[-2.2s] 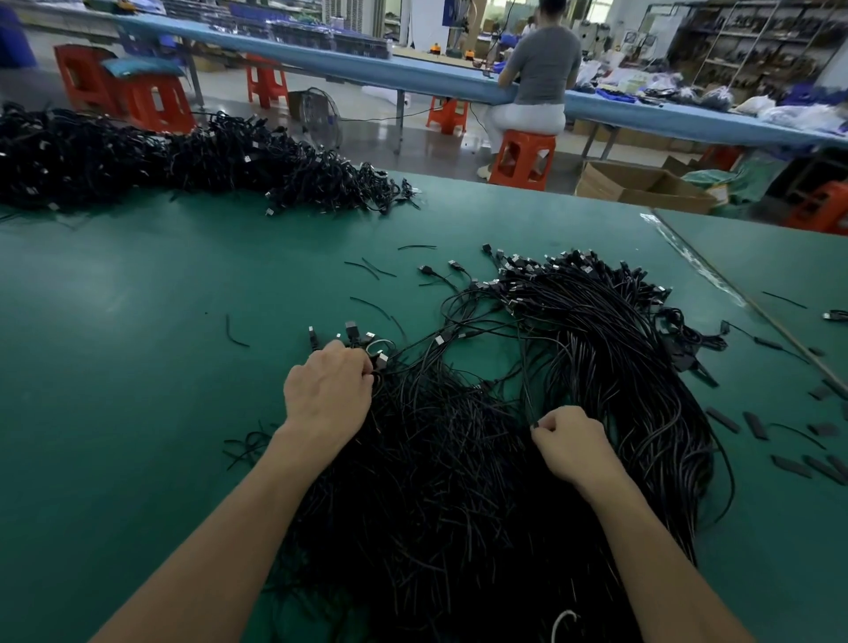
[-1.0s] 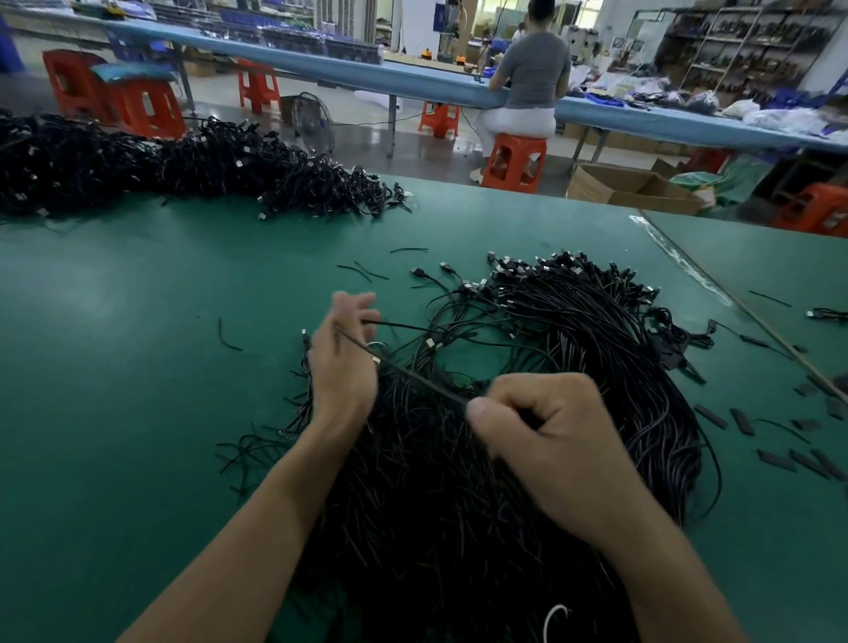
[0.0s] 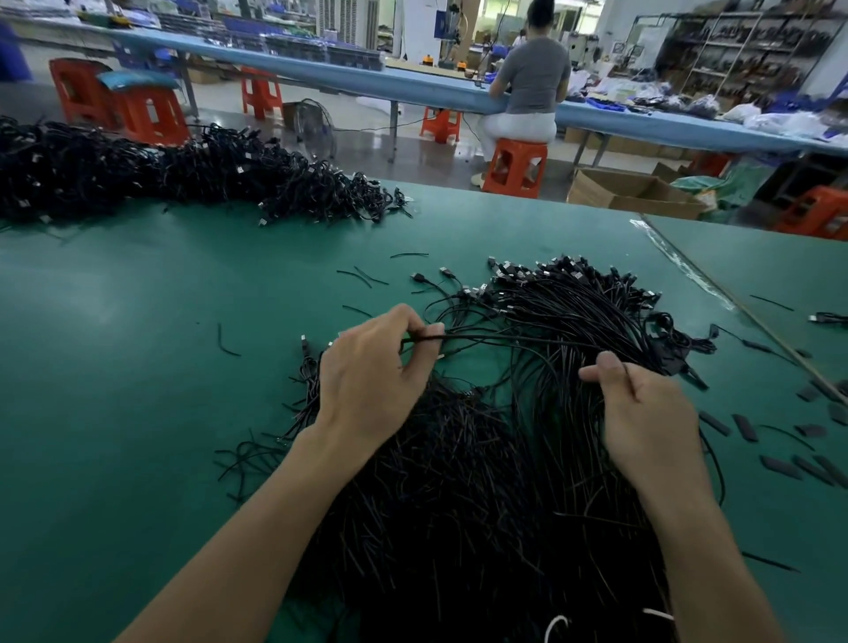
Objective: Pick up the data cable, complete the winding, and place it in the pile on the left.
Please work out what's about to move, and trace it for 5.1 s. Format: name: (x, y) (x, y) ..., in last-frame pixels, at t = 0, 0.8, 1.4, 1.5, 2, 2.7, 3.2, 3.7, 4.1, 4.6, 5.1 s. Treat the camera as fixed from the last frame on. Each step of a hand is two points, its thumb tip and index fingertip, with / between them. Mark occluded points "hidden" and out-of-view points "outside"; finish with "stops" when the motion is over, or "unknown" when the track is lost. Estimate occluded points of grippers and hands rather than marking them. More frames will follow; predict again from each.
black USB data cable: (497, 342) (474, 370) (462, 394) (458, 381) (433, 382) (420, 389) (443, 387) (442, 416) (450, 419) (440, 438) (416, 393)
left hand: (437, 324)/(424, 345) (454, 380)/(451, 416) (466, 377)/(446, 453) (455, 357)/(460, 427) (437, 365)/(465, 383) (399, 317)/(453, 319) (449, 352)/(435, 421) (448, 378)/(466, 420) (468, 384)/(422, 450) (455, 382)/(506, 416) (405, 348)/(441, 408)
right hand: (605, 348)/(578, 376) (485, 383)/(490, 342) (472, 376)/(460, 392) (466, 377)/(446, 410) (446, 426)/(453, 460) (442, 430)/(452, 468) (470, 381)/(459, 398) (450, 433)/(454, 450) (467, 405)/(467, 412) (449, 386)/(451, 394) (478, 463)/(505, 482)

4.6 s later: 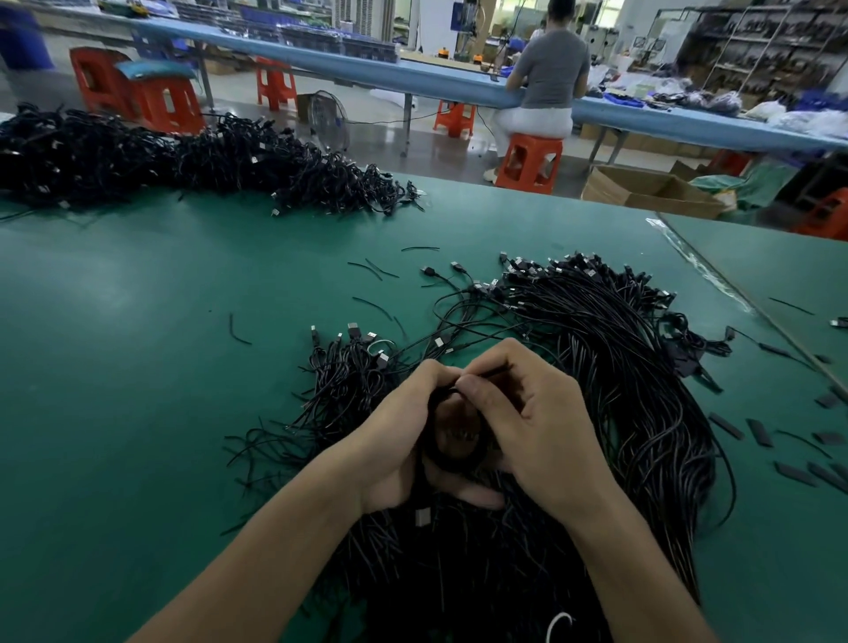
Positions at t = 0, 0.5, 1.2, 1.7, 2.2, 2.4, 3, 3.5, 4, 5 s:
black USB data cable: (448, 431) (425, 385) (429, 368) (464, 390) (450, 390) (447, 379) (431, 463) (438, 435) (431, 475) (464, 414)
black twist tie: hidden hidden hidden (506, 393) (466, 399) (461, 389) hidden hidden hidden (482, 387)
left hand: (464, 375)/(515, 411) (415, 340)/(450, 401) (462, 357)/(453, 391) (509, 395)/(456, 438) (443, 345)/(504, 377) (433, 334)/(496, 339) (466, 391)/(462, 433) (463, 399)/(451, 429) (478, 496)/(466, 479) (485, 382)/(491, 397)
right hand: (459, 379)/(461, 387) (485, 457)/(512, 478) (536, 469)/(544, 498) (503, 387)/(497, 386) (479, 405)/(468, 406) (472, 395)/(468, 393) (458, 439)/(451, 436) (466, 413)/(456, 419) (452, 445)/(446, 448) (488, 386)/(490, 384)

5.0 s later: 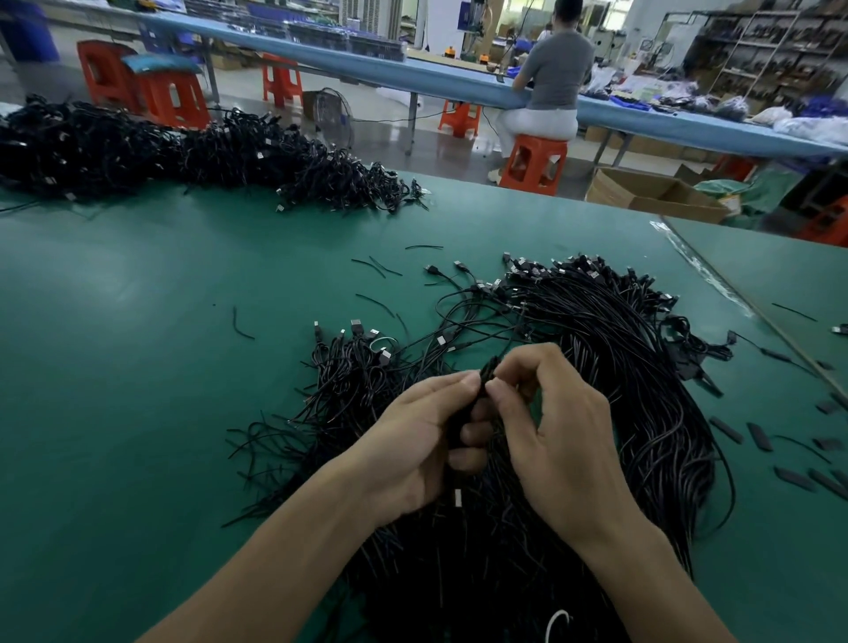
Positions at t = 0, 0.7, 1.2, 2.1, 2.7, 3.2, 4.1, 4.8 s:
black USB data cable: (466, 411) (468, 406) (499, 356) (492, 396) (479, 375) (491, 378) (389, 331) (365, 340)
black twist tie: (485, 384) (484, 375) (500, 371) (501, 384) (475, 403) (489, 393) hidden hidden
left hand: (488, 380)/(493, 395) (484, 361)/(497, 369) (493, 365)/(499, 342) (458, 406)/(497, 412) (429, 337)/(513, 373) (490, 408)/(456, 387) (391, 345)/(376, 321) (385, 366)/(382, 368)
right hand: (491, 384)/(493, 382) (490, 380)/(488, 376) (498, 378)/(525, 382) (508, 374)/(540, 386) (478, 407)/(516, 420) (500, 386)/(540, 410) (554, 432)/(568, 408) (559, 404)/(578, 385)

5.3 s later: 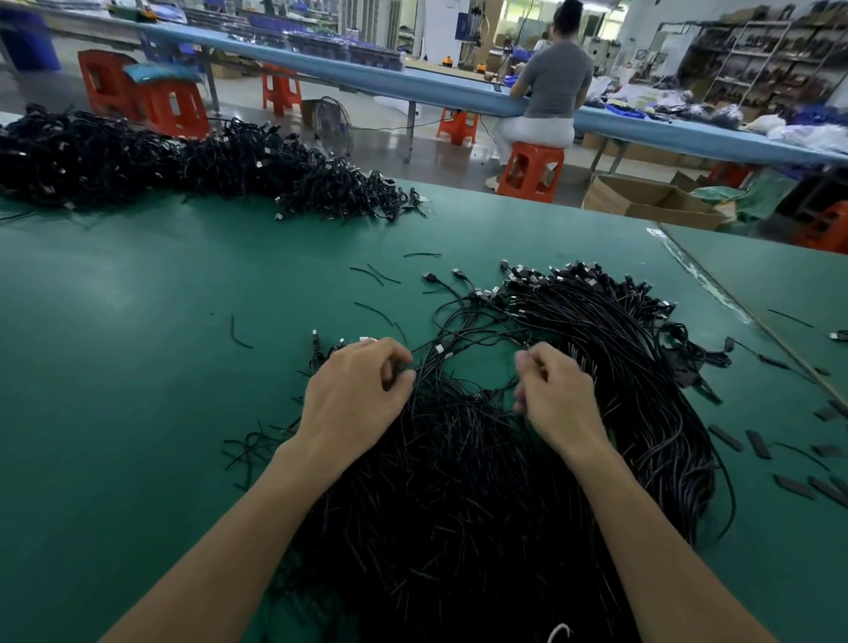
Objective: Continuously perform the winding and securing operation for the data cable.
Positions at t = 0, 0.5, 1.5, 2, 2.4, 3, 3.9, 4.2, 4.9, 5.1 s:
black USB data cable: (519, 384) (412, 361) (476, 397) (445, 384) (458, 405) (421, 363) (461, 415) (458, 408) (451, 431) (439, 446)
left hand: (410, 367)/(409, 358) (360, 299)/(402, 327) (488, 363)/(455, 434) (450, 352)/(480, 387) (474, 363)/(434, 430) (435, 332)/(464, 326) (470, 376)/(469, 433) (476, 369)/(433, 440) (462, 385)/(474, 427) (466, 381)/(484, 426)
right hand: (518, 351)/(516, 379) (469, 361)/(507, 422) (500, 370)/(493, 395) (461, 421)/(469, 454) (482, 387)/(483, 428) (448, 428)/(455, 461) (451, 437)/(455, 459) (483, 406)/(493, 407) (465, 407)/(474, 418) (458, 406)/(464, 413)

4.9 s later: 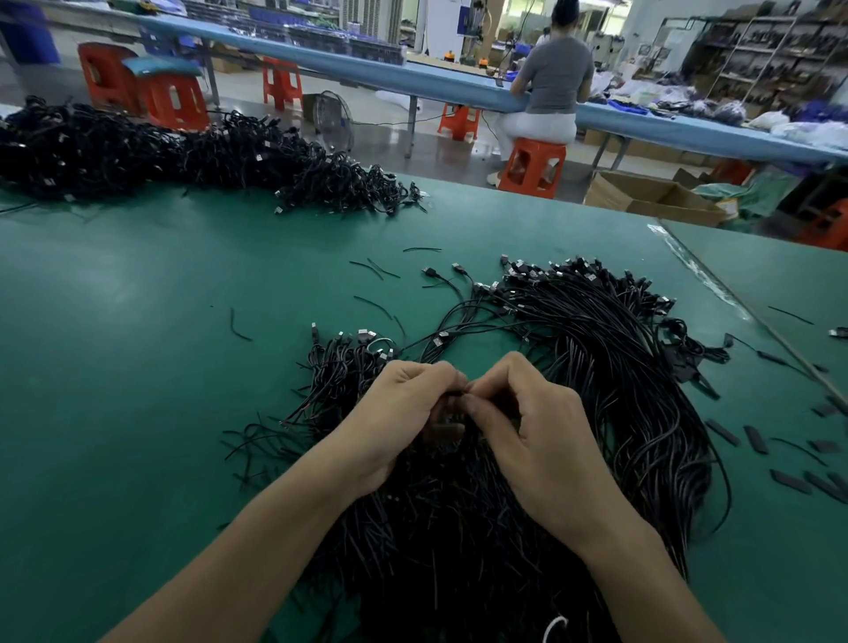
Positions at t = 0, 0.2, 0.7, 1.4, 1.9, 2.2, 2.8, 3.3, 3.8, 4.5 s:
black USB data cable: (448, 422) (436, 436) (448, 419) (409, 380) (419, 366) (425, 359) (442, 382) (435, 372) (464, 419) (449, 456)
black twist tie: hidden hidden hidden hidden (467, 441) (513, 375) (455, 384) (449, 385) hidden hidden
left hand: (460, 376)/(471, 418) (463, 372)/(481, 417) (464, 357)/(462, 442) (401, 328)/(413, 403) (411, 334)/(433, 383) (419, 331)/(441, 384) (435, 343)/(480, 350) (416, 325)/(485, 368) (463, 385)/(452, 439) (481, 507)/(471, 484)
right hand: (463, 398)/(471, 408) (455, 397)/(461, 403) (460, 392)/(471, 401) (452, 451)/(461, 461) (466, 446)/(466, 449) (499, 381)/(503, 380) (461, 389)/(457, 384) (464, 389)/(454, 382) (452, 420)/(447, 424) (447, 447)/(441, 434)

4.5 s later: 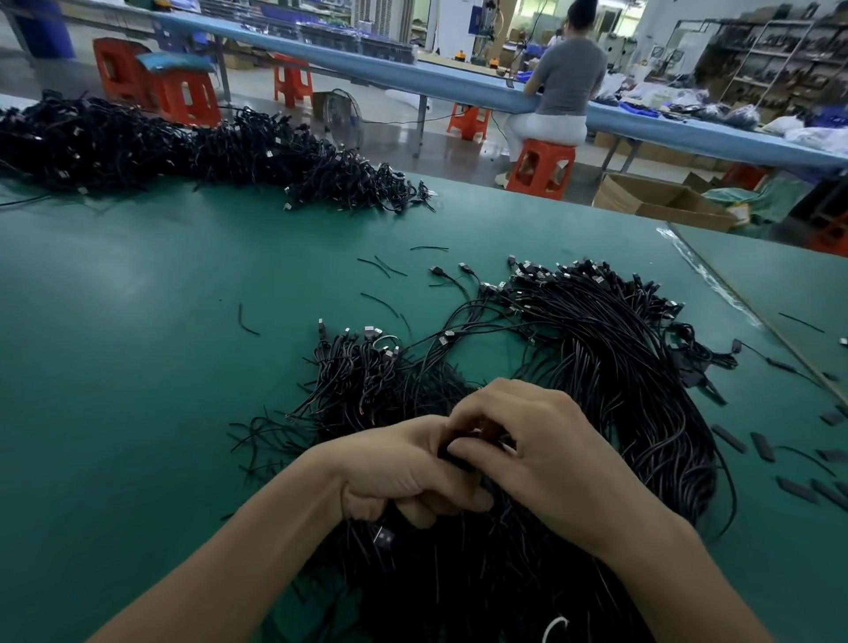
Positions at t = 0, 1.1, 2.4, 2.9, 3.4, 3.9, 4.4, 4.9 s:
left hand: (485, 505)/(475, 482) (478, 500)/(480, 480) (477, 510)/(492, 503) (474, 482)/(469, 472) (474, 499)/(483, 478) (478, 508)/(475, 496) (468, 506)/(464, 491) (480, 513)/(475, 494)
right hand: (452, 444)/(446, 431) (459, 432)/(450, 431) (449, 448)/(438, 445) (458, 437)/(456, 439) (451, 457)/(449, 436) (460, 466)/(445, 447) (454, 461)/(444, 469) (460, 458)/(445, 467)

